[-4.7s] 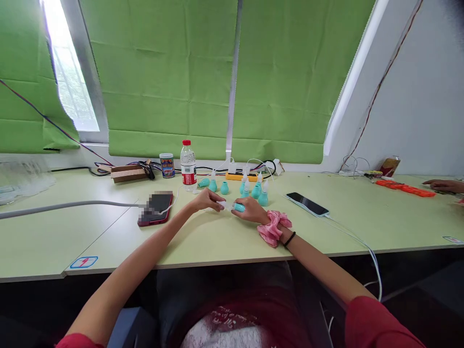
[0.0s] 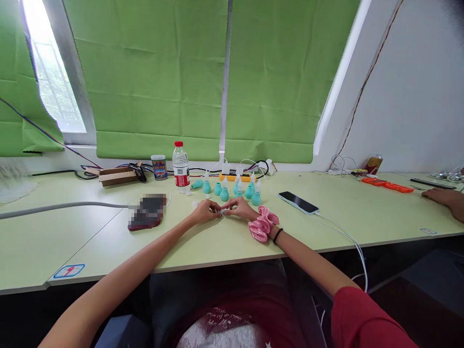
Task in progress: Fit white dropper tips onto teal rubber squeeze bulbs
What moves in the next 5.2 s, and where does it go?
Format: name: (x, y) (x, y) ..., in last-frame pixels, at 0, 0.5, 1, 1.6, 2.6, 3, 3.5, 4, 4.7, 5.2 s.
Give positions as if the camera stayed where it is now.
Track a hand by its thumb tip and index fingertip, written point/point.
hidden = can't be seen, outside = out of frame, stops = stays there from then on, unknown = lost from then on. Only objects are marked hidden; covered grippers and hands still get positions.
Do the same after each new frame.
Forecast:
teal rubber squeeze bulb: (249, 193) (249, 193) (249, 193) (249, 193) (249, 193) (249, 193) (249, 193) (249, 193) (249, 193) (244, 178)
white dropper tip: (223, 211) (223, 211) (222, 211) (222, 211) (222, 208) (222, 208) (227, 206) (228, 205) (216, 201) (214, 198)
left hand: (221, 215)/(222, 213) (222, 215)/(223, 212) (222, 215)/(223, 212) (221, 214)/(223, 212) (223, 212)/(223, 206) (224, 209)/(225, 204) (211, 195)/(209, 194) (208, 209)/(211, 203) (220, 202)/(219, 200) (218, 199)/(216, 197)

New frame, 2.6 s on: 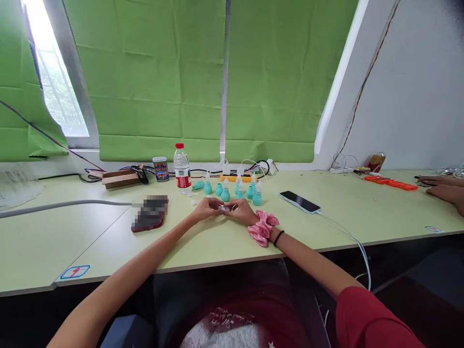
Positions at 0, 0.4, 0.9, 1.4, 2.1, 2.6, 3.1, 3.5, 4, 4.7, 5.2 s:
teal rubber squeeze bulb: (250, 193) (250, 193) (250, 193) (250, 193) (250, 193) (245, 178) (240, 161) (227, 213) (230, 203) stops
white dropper tip: (223, 208) (223, 209) (229, 206) (229, 206) (217, 202) (215, 198) (214, 199) (215, 199) (218, 200) stops
left hand: (224, 213)/(225, 207) (226, 209)/(226, 204) (213, 195)/(211, 194) (210, 209)/(213, 203) (221, 203)/(220, 200) (220, 199)/(217, 197) (218, 196)/(216, 195) (215, 196)/(214, 196) (215, 197)/(215, 198) (219, 201)/(220, 201) (221, 200)/(223, 199)
right hand: (222, 213)/(222, 210) (221, 213)/(222, 209) (225, 209)/(228, 206) (228, 208)/(225, 203) (236, 182)/(238, 174) unknown

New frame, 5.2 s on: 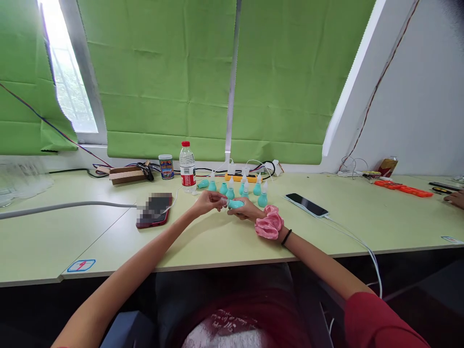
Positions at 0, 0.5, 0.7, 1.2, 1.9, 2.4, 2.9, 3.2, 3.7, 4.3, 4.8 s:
teal rubber squeeze bulb: (236, 204) (238, 207) (237, 208) (237, 207) (237, 204) (234, 206) (234, 207) (237, 206) (240, 211) (244, 198) (242, 204)
white dropper tip: (225, 203) (228, 199) (227, 200) (226, 203) (226, 200) (224, 201) (223, 201) (225, 203) (226, 204) (236, 192) (240, 192)
left hand: (226, 200)/(228, 199) (217, 209)/(224, 201) (223, 212)/(227, 211) (219, 207)/(220, 203) (211, 197)/(215, 194) (219, 198)/(220, 198) (219, 198)/(221, 198) (219, 201)/(222, 200) (220, 200)/(223, 200) (203, 194)/(202, 193) (204, 204)/(210, 201)
right hand: (228, 210)/(232, 209) (227, 201)/(229, 203) (227, 201)/(230, 206) (228, 205)/(233, 209) (230, 206)/(233, 209) (228, 208)/(229, 207) (227, 209)/(228, 206) (229, 208)/(229, 204) (231, 205)/(234, 212) (236, 196)/(237, 195) (239, 197)/(242, 193)

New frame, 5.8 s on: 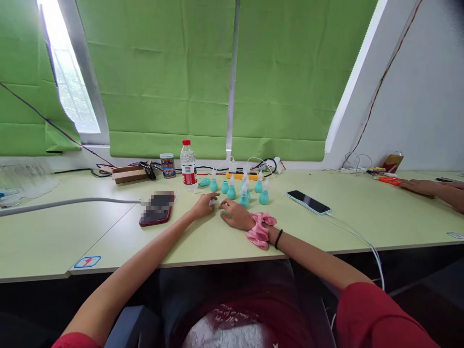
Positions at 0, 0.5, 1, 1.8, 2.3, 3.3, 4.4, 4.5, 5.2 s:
white dropper tip: (213, 203) (215, 204) (220, 206) stops
left hand: (212, 205)/(220, 196) (216, 207)/(220, 202) (217, 209)/(222, 205) stops

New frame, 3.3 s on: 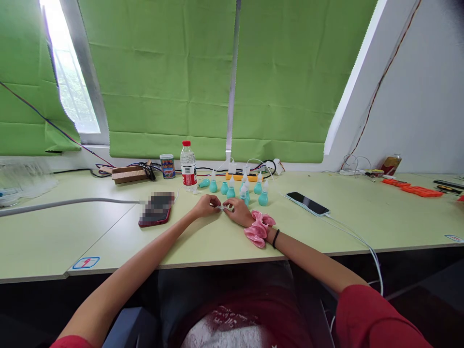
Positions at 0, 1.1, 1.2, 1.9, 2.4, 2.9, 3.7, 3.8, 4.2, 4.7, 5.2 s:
teal rubber squeeze bulb: (225, 189) (225, 189) (225, 189) (225, 189) (225, 189) (225, 189) (225, 189) (225, 189) (225, 189) (224, 189) (208, 194)
left hand: (219, 209)/(221, 207) (218, 210)/(223, 206) (218, 210)/(223, 207) (219, 210)/(223, 207) (219, 210)/(222, 207) (219, 210)/(222, 208) (222, 208)/(224, 203) (222, 209)/(224, 204) (209, 190)/(213, 184) (227, 186)/(230, 181) (210, 198)/(214, 184)

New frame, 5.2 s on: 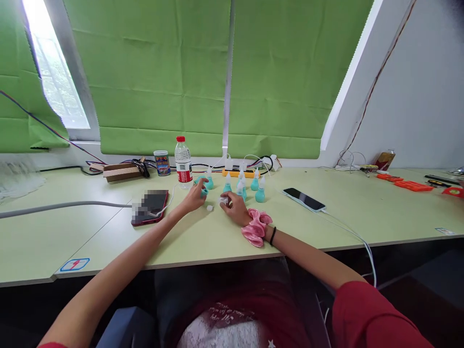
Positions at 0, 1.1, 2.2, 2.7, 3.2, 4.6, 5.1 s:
teal rubber squeeze bulb: (204, 191) (206, 205) (208, 194) (195, 200) (196, 204) (201, 204) (206, 205)
white dropper tip: (223, 200) (217, 203) (219, 195) (204, 197) (210, 199) (217, 194) (220, 193)
left hand: (205, 195)/(210, 181) (211, 191)/(209, 205) (218, 196)/(216, 194) (208, 195)/(208, 194) (208, 200)/(208, 203) (215, 197)/(217, 200) (218, 197)/(219, 199)
right hand: (222, 204)/(221, 199) (217, 207)/(217, 200) (221, 190)/(216, 195) (217, 207)/(214, 205) (214, 203)/(219, 195) (221, 185)/(221, 193) (224, 183)/(222, 192)

